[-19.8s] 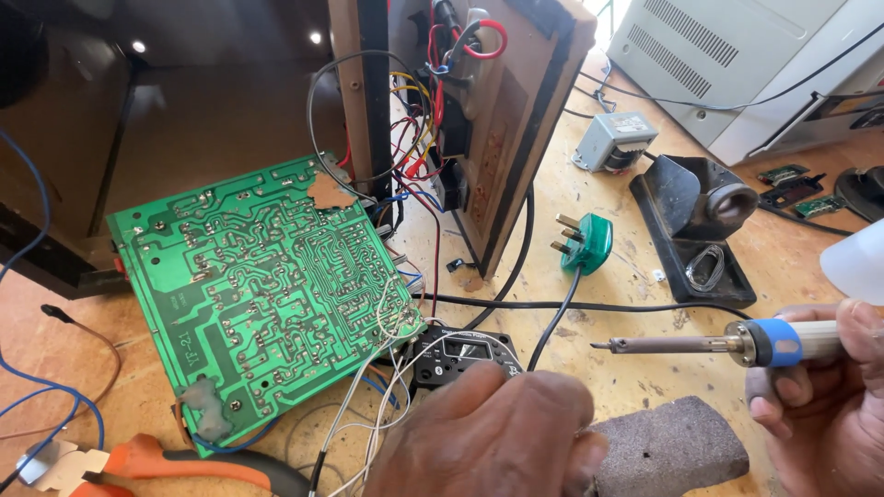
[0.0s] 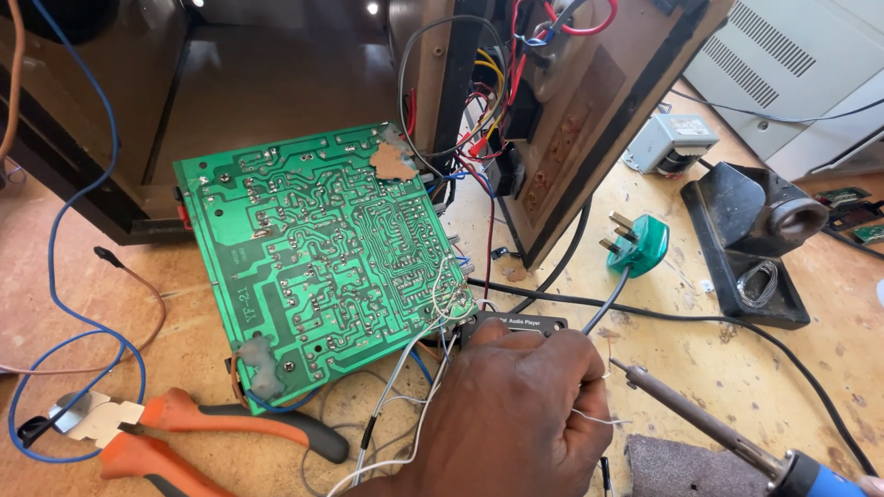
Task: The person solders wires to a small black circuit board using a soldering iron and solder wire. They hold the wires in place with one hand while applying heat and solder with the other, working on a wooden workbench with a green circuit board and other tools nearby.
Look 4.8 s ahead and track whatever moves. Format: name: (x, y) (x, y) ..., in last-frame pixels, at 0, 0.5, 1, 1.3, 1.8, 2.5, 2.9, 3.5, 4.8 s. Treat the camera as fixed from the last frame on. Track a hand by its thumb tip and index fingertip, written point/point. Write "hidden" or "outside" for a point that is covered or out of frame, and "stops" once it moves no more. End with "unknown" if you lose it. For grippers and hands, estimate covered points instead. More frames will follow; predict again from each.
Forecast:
soldering iron with blue collar: hidden hidden (868, 381) (701, 384) (698, 379) (766, 390) (742, 383) (636, 382) (682, 394)
thin silver solder wire: (597, 418) (597, 427) (548, 437) (513, 444) (444, 458) (445, 441) (463, 450) (470, 457) (515, 415)
left hand: (579, 396)/(581, 389) (582, 394)/(576, 390) (565, 455)/(582, 437) (534, 482)/(521, 489) (446, 447)/(438, 437) (417, 449)/(413, 443) (404, 446)/(406, 455) (444, 468)/(461, 428) outside

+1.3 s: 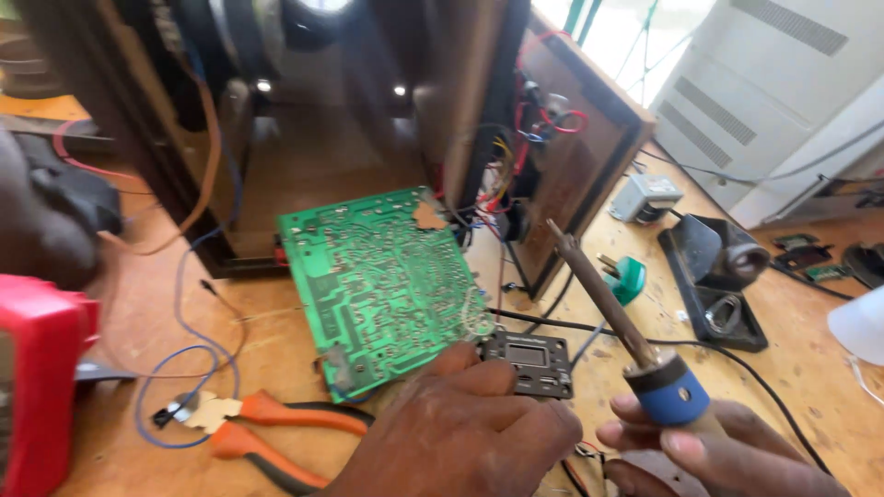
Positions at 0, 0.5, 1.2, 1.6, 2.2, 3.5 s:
soldering iron with blue collar: (660, 382) (655, 375) (710, 390) (686, 378) (616, 387) (653, 400)
thin silver solder wire: (523, 434) (473, 439) (479, 415) (491, 423) (497, 426) (529, 393)
left hand: (540, 456)/(532, 457) (473, 432)/(469, 421) (459, 422)/(456, 417) (446, 424)/(451, 426) (478, 436)/(490, 405) (525, 453)/(496, 454)
right hand: (650, 495)/(680, 404) (580, 428)/(656, 407) (686, 455)/(732, 435) (602, 448)/(699, 415) (574, 493)/(635, 416) outside/(649, 437)

